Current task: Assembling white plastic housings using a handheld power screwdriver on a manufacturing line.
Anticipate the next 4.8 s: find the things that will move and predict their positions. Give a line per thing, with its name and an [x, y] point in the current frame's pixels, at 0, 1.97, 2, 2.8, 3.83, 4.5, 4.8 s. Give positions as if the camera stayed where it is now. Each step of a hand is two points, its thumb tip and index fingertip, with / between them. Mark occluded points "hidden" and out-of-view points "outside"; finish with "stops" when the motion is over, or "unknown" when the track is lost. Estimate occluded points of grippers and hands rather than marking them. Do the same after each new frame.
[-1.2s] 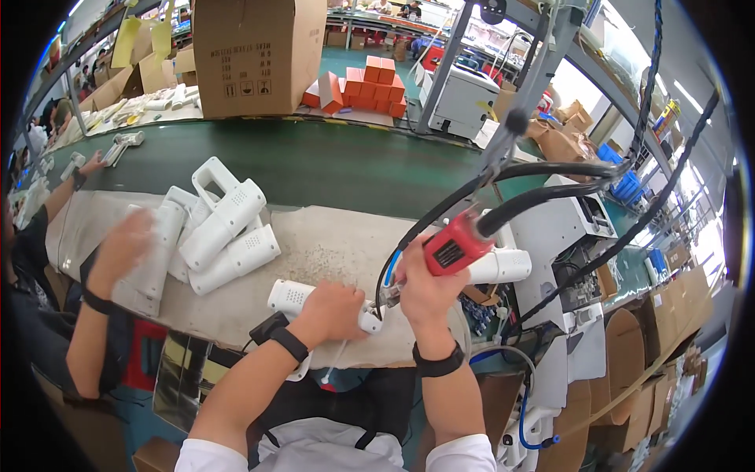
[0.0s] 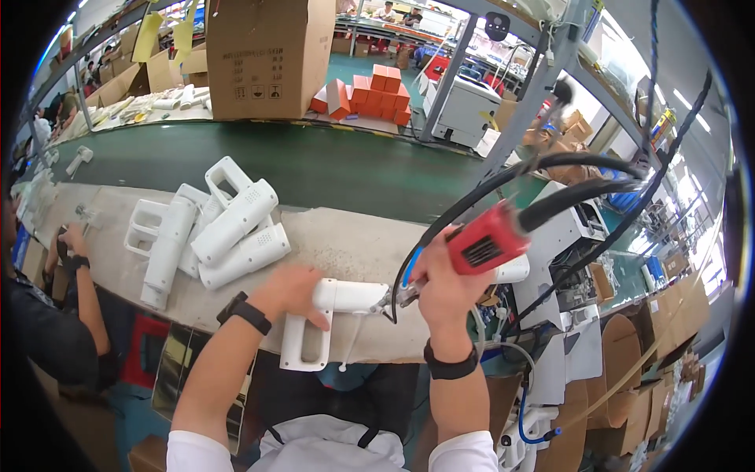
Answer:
red power screwdriver: [474, 248] [400, 210] [398, 210] [420, 215] [420, 230] [479, 247] [434, 258]
white plastic housing with handle: [324, 304] [367, 308] [367, 308] [366, 294] [363, 293] [358, 261] [355, 259]
left hand: [327, 324]/[323, 280] [350, 327]/[323, 281] [351, 326]/[324, 282] [354, 314]/[325, 273] [353, 324]/[322, 272] [348, 295]/[320, 251] [345, 294]/[316, 251]
right hand: [434, 233]/[439, 230] [361, 203]/[363, 205] [358, 204]/[359, 207] [367, 207]/[371, 206] [374, 220]/[377, 222] [436, 235]/[437, 232] [401, 250]/[408, 245]

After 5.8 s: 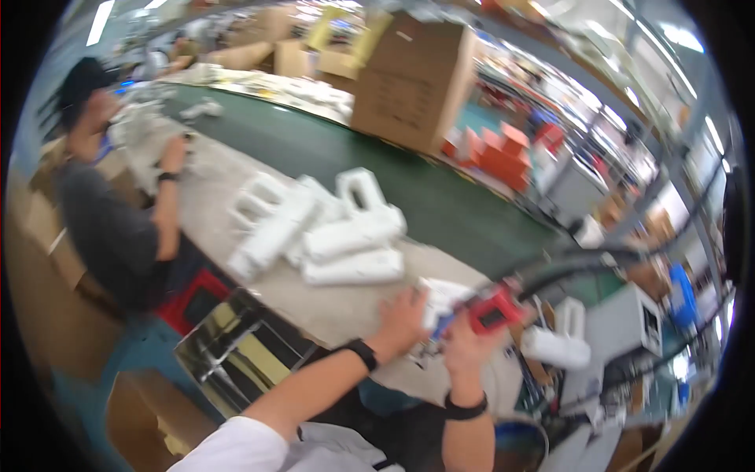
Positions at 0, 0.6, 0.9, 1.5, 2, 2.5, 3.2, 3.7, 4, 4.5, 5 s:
red power screwdriver: [486, 313] [462, 267] [462, 267] [462, 267] [462, 267] [462, 267] [601, 347] [558, 317] [531, 312] [567, 327] [557, 318]
white plastic housing with handle: [446, 304] [388, 344] [405, 403] outside outside hidden hidden hidden hidden hidden hidden
white plastic housing with handle: [354, 229] [354, 229] [354, 229] [325, 211] [364, 241] [413, 336] stops
left hand: [427, 329]/[422, 289] [357, 362]/[356, 310] [346, 418]/[368, 366] [299, 230]/[309, 200] [316, 262]/[337, 234] [372, 381]/[387, 352] [442, 364]/[442, 332] [446, 364]/[440, 337] [446, 363]/[444, 338] [446, 353]/[442, 333] [402, 355]/[404, 317]
right hand: [452, 307]/[485, 291] [496, 392]/[526, 373] [444, 452]/[442, 426] outside outside [506, 289]/[557, 272] [577, 326]/[583, 323] [537, 297]/[538, 298] [512, 295]/[511, 300] [540, 309]/[544, 308] [531, 301]/[531, 302]

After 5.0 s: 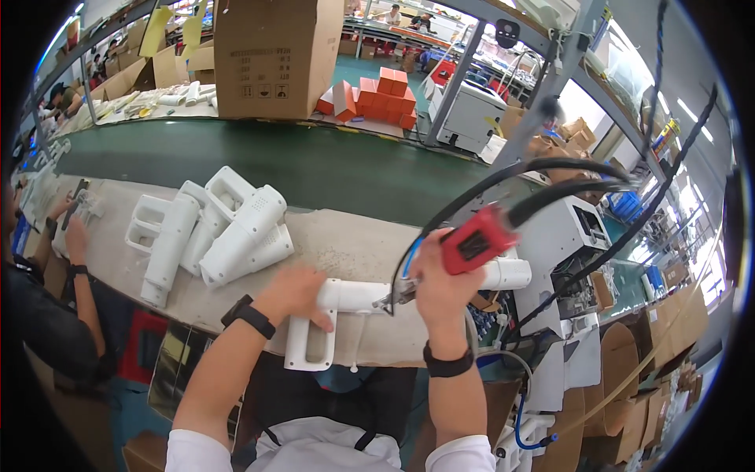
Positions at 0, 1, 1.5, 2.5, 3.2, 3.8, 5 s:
red power screwdriver: [470, 245] [423, 212] [406, 234] [368, 199] [364, 227] [409, 228] [416, 258]
white plastic housing with handle: [330, 304] [346, 299] [354, 294] [363, 300] [362, 299] [365, 294] [358, 261]
left hand: [328, 327]/[318, 288] [352, 318]/[335, 283] [357, 319]/[337, 282] [345, 321]/[324, 280] [349, 326]/[323, 275] [348, 324]/[322, 275] [346, 297]/[323, 257]
right hand: [429, 235]/[430, 236] [382, 200]/[387, 203] [374, 232]/[374, 239] [337, 201]/[339, 207] [333, 227]/[338, 232] [365, 222]/[368, 224] [383, 254]/[388, 258]

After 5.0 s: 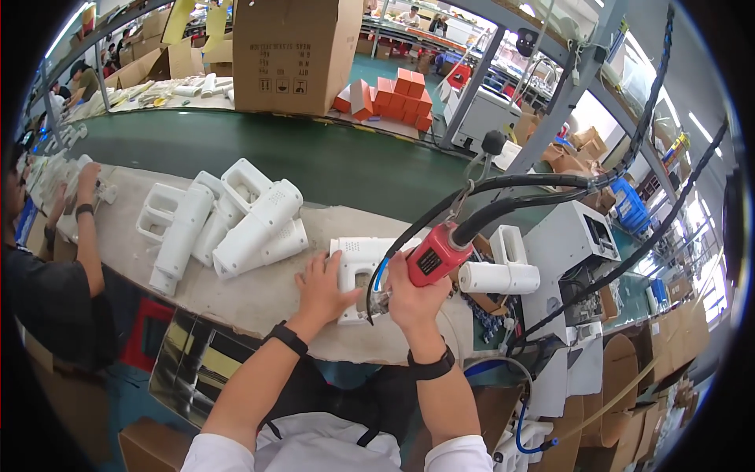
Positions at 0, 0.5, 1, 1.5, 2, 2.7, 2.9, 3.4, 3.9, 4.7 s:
red power screwdriver: [432, 257] [426, 249] [412, 254] [483, 224] [483, 224] [483, 224] [450, 220] [470, 232] [426, 225] [464, 243]
white plastic housing with handle: [370, 260] [371, 259] [368, 260] [331, 364] outside hidden hidden hidden hidden hidden
white plastic housing with handle: [257, 224] [257, 224] [257, 224] [257, 224] [267, 228] [360, 309] [350, 308] [316, 287] [318, 290] [331, 291]
left hand: [356, 294]/[336, 254] [354, 293]/[337, 254] [349, 292]/[339, 253] [275, 385]/[285, 338] [229, 271]/[230, 236] [351, 375]/[373, 337] [358, 360]/[390, 333] [361, 314]/[352, 287] [364, 314]/[355, 287] [379, 305]/[366, 283]
right hand: [399, 253]/[403, 256] [380, 248]/[388, 247] [374, 249]/[382, 243] [374, 398]/[373, 370] outside [447, 414]/[496, 357] [411, 245]/[437, 211] [431, 219]/[431, 221] [397, 220]/[399, 222] [431, 231]/[432, 235]

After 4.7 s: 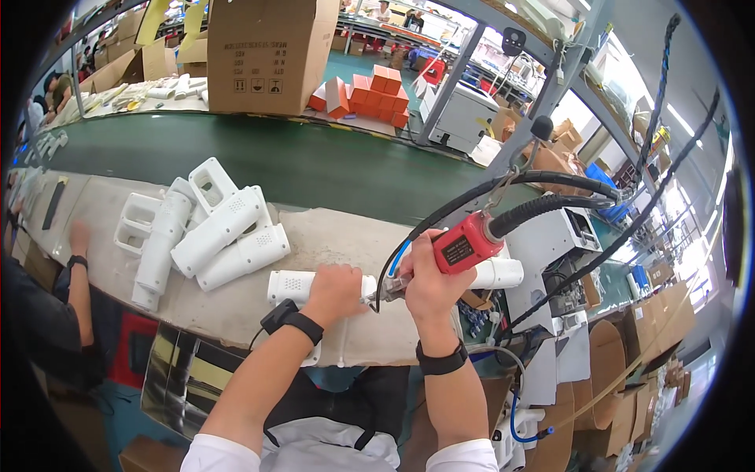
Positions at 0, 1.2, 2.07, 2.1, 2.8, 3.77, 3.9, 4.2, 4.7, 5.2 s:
red power screwdriver: [458, 248] [408, 212] [410, 240] [411, 238] [395, 203] [377, 233] [367, 235] [441, 234] [405, 242] [479, 261]
white plastic housing with handle: [316, 295] [339, 307] [355, 295] [355, 294] [362, 303] [366, 292] [366, 292] [369, 292] [368, 292] [361, 263]
left hand: [366, 307]/[352, 286] [348, 329]/[325, 295] [358, 315]/[338, 276] [358, 315]/[337, 275] [349, 319]/[327, 287] [356, 325]/[326, 270] [357, 325]/[327, 271] [357, 321]/[323, 268] [361, 325]/[328, 278] [348, 294]/[322, 252]
right hand: [421, 234]/[421, 237] [375, 205]/[376, 210] [378, 236]/[387, 234] [375, 237]/[385, 234] [362, 199]/[363, 202] [346, 228]/[348, 232] [334, 234]/[339, 236] [403, 219]/[404, 219] [371, 234]/[373, 237] [436, 246]/[435, 254]

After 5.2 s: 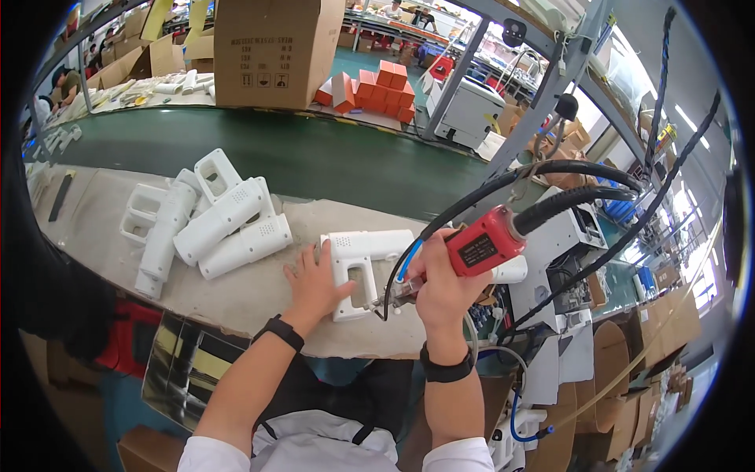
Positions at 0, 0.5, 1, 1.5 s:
red power screwdriver: [474, 248] [472, 258] [395, 248] [459, 223]
white plastic housing with handle: [363, 255] [362, 256] [361, 256] [324, 274]
left hand: [350, 286]/[324, 244] [350, 287]/[325, 247] [339, 278]/[325, 245] [301, 296]/[280, 252]
right hand: [434, 234]/[433, 243] [424, 242]/[428, 240] [355, 246]/[360, 246] [450, 237]/[474, 223]

